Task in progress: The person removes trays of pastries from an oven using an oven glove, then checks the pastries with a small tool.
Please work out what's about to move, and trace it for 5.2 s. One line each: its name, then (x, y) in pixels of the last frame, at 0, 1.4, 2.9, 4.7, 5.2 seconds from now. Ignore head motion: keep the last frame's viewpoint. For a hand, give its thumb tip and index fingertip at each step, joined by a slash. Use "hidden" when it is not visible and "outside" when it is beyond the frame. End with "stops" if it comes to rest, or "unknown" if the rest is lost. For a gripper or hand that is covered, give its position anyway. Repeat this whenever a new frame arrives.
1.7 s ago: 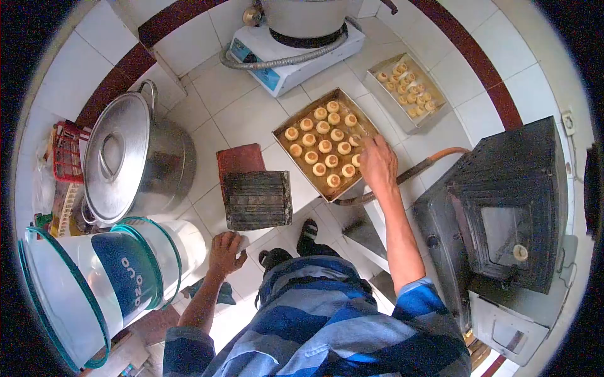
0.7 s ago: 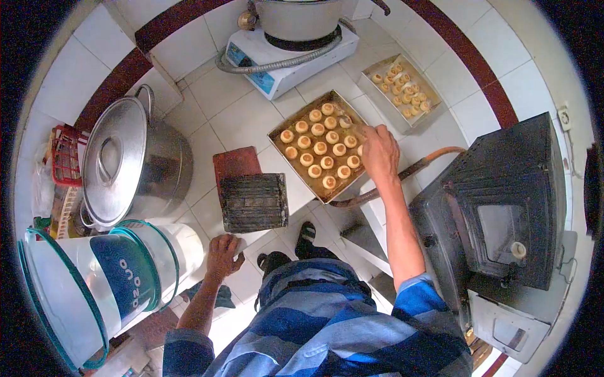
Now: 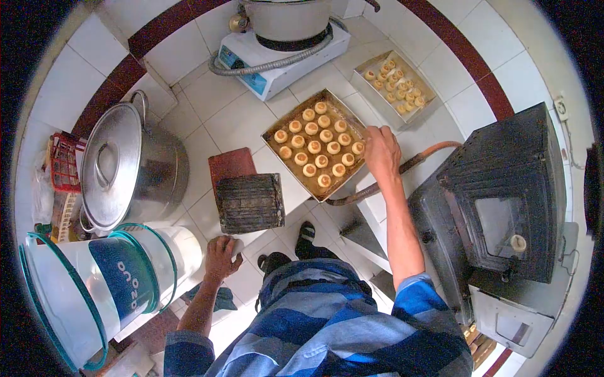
small wooden-handled spatula: (361, 131) (363, 151) (265, 195) (264, 213) (264, 213)
left hand: (238, 256)/(233, 240) (238, 256)/(234, 241) (238, 256)/(235, 239) (243, 233)/(239, 212) unknown
right hand: (372, 141)/(371, 131) (368, 162)/(367, 152) (281, 210)/(274, 197) unknown

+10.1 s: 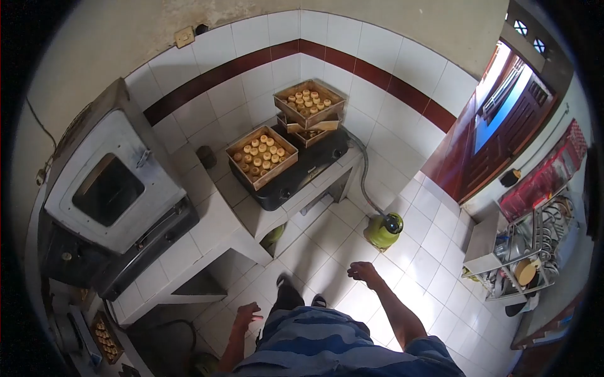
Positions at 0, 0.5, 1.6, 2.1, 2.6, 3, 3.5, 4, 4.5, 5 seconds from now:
square metal tray of pastries: (309, 102) (309, 102) (309, 102) (309, 103) (311, 101) (333, 107) (358, 117) (363, 122) (365, 120) (359, 118)
round golden pastry: hidden hidden hidden hidden hidden hidden (301, 97) (301, 110) (304, 110) (306, 108)
left hand: (256, 303)/(258, 307) (283, 218)/(282, 219) (319, 138)/(313, 142) (302, 113)/(302, 126) (307, 114)/(307, 120) (327, 120)/(324, 128) (333, 115)/(328, 126) (305, 120)/(301, 117) (306, 115)/(302, 116) (302, 106)/(305, 106)
right hand: (353, 265)/(349, 265) (356, 216)/(353, 218) (347, 105)/(345, 109) (337, 96)/(338, 96) (339, 99)/(337, 95) (360, 105)/(358, 107) (385, 117)/(384, 118) (393, 127)/(392, 126) (393, 123)/(392, 126) (389, 118)/(387, 119)

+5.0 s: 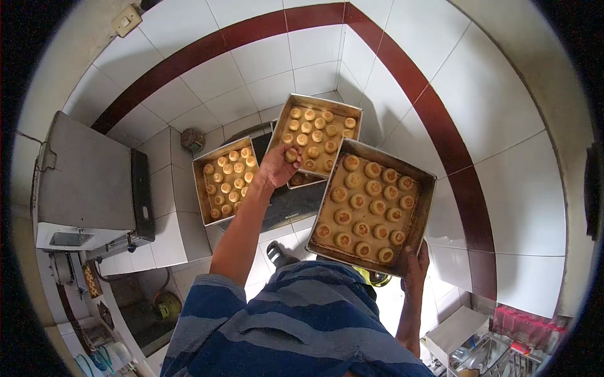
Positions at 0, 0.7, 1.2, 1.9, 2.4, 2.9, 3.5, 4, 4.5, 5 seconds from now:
square metal tray of pastries: (371, 208) (376, 208) (377, 206) (376, 208) (378, 212) (338, 155) (318, 134) stops
square metal tray of pastries: (315, 136) (315, 136) (315, 136) (315, 136) (315, 136) (315, 136) (315, 136) (315, 136) (317, 158) (317, 158)
round golden pastry: (292, 155) (301, 140) (292, 137) (288, 139) (288, 139) hidden hidden hidden hidden hidden
left hand: (291, 144)/(297, 146) (301, 155)/(302, 143) (300, 154)/(297, 146) (314, 197)/(305, 181) (303, 169)/(309, 175) (274, 170)/(288, 173) (285, 162)/(292, 165) (267, 156)/(266, 160) (273, 159)/(276, 159) (271, 161)/(273, 162)
right hand: (409, 246)/(413, 232) (411, 250)/(417, 235) (412, 248)/(417, 234) (412, 246)/(418, 233) (411, 251)/(419, 237) (383, 179)/(385, 168) (361, 133)/(362, 129) (363, 171)/(362, 170) (340, 173)/(348, 166) (341, 179)/(347, 166)

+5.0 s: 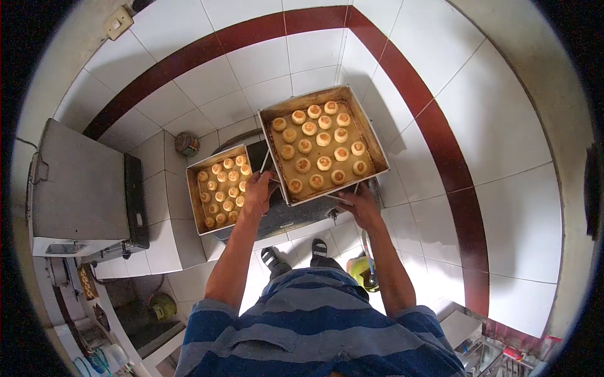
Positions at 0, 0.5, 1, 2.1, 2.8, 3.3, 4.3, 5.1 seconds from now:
left hand: (269, 173)/(271, 174) (275, 177)/(277, 178) (262, 173)/(272, 172) (308, 185)/(308, 170) (286, 190)/(292, 192) (295, 192)/(299, 193) (294, 195)/(294, 192) (279, 177)/(282, 176)
right hand: (343, 194)/(349, 179) (353, 195)/(358, 176) (349, 196)/(352, 175) (354, 192)/(357, 172) (352, 190)/(353, 180) (351, 188)/(351, 182) (354, 190)/(356, 172) (353, 193)/(356, 177)

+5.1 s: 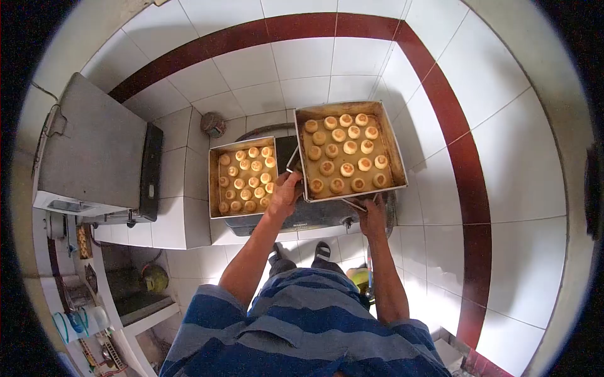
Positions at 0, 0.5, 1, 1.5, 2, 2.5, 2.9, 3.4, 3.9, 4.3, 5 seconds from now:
left hand: (299, 173)/(301, 173) (299, 173)/(300, 174) (303, 175)/(304, 174) (288, 262)/(284, 254) (289, 326)/(284, 310) (256, 358)/(257, 351) outside outside outside (170, 371)/(179, 371) (150, 347)/(155, 346)
right hand: (365, 202)/(371, 187) (364, 200)/(368, 186) (365, 199)/(372, 186) (364, 247)/(361, 243) (329, 292)/(329, 291) (296, 319)/(298, 312) (244, 342)/(248, 334) (194, 352)/(203, 348) (173, 340)/(185, 338) (150, 337)/(157, 337) (160, 328)/(166, 329)

